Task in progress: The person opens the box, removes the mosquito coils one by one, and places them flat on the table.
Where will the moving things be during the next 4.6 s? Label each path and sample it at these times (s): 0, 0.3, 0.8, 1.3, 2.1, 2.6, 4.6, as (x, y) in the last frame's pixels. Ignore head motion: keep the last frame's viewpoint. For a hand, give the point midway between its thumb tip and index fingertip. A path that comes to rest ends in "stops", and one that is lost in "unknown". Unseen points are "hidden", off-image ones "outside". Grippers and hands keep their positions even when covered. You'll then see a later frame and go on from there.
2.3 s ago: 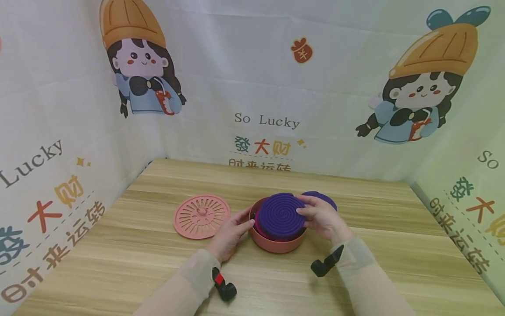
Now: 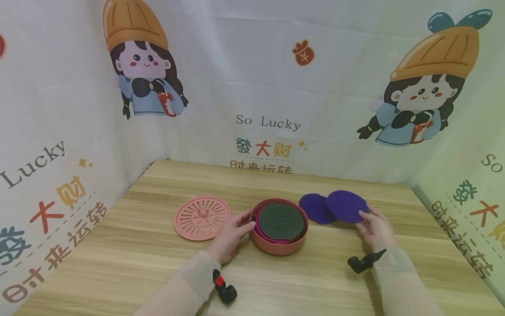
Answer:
purple mosquito coil: (347, 206) (352, 207) (359, 211) (360, 213) (360, 214) stops
right hand: (347, 203) (353, 206) (359, 210) (361, 212) (361, 214) (360, 214) (352, 206)

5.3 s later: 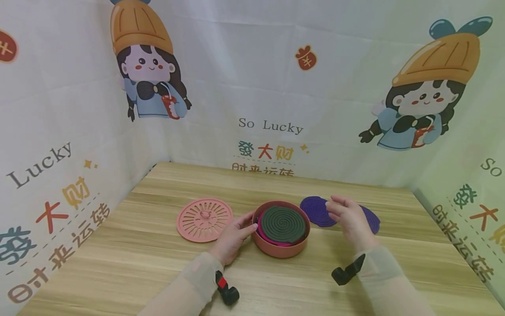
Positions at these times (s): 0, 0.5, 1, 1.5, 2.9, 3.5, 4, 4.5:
right hand: (318, 197) (298, 201) (289, 203) (285, 205) stops

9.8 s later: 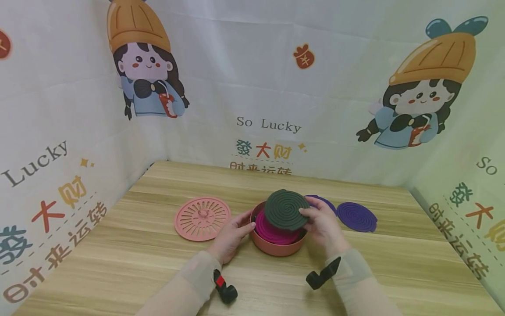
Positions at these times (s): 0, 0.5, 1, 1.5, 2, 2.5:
dark green mosquito coil: (286, 211) (308, 204) (327, 203) (342, 205) (354, 210) (364, 211)
right hand: (292, 200) (313, 197) (329, 198) (342, 200) (355, 207) (362, 208)

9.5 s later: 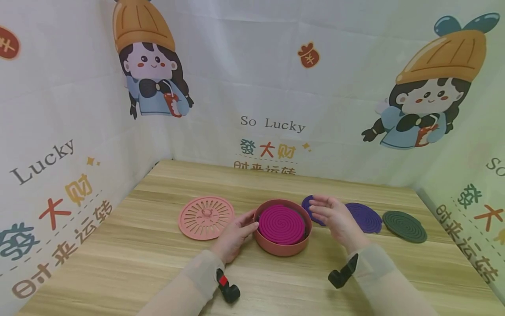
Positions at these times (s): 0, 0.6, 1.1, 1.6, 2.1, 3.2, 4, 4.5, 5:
right hand: (304, 198) (290, 199) (285, 200) (283, 201) (281, 204) stops

